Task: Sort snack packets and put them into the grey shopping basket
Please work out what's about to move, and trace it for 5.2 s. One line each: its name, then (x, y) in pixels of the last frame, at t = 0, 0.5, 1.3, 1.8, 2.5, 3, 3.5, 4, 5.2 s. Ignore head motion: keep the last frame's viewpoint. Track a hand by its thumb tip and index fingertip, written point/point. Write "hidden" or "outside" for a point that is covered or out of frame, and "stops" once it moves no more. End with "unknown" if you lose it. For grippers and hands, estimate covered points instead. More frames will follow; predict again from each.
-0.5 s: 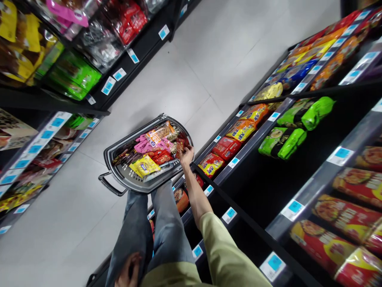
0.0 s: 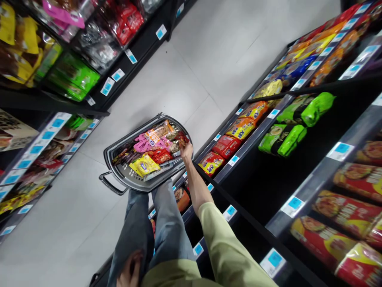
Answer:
bunch of red snack packets: (182, 143) (197, 177) hidden hidden hidden hidden hidden hidden hidden
left hand: (137, 258)/(141, 253) (119, 274)/(126, 266) unknown
right hand: (181, 143)/(181, 143) (200, 186)/(197, 178) unknown

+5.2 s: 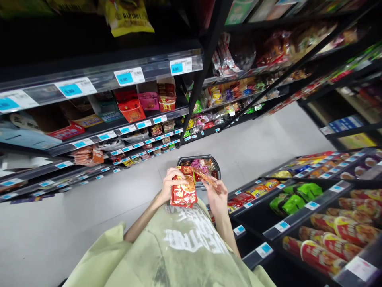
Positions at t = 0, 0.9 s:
bunch of red snack packets: (184, 189) (190, 184)
right hand: (210, 185)/(213, 186) (199, 192)/(198, 191)

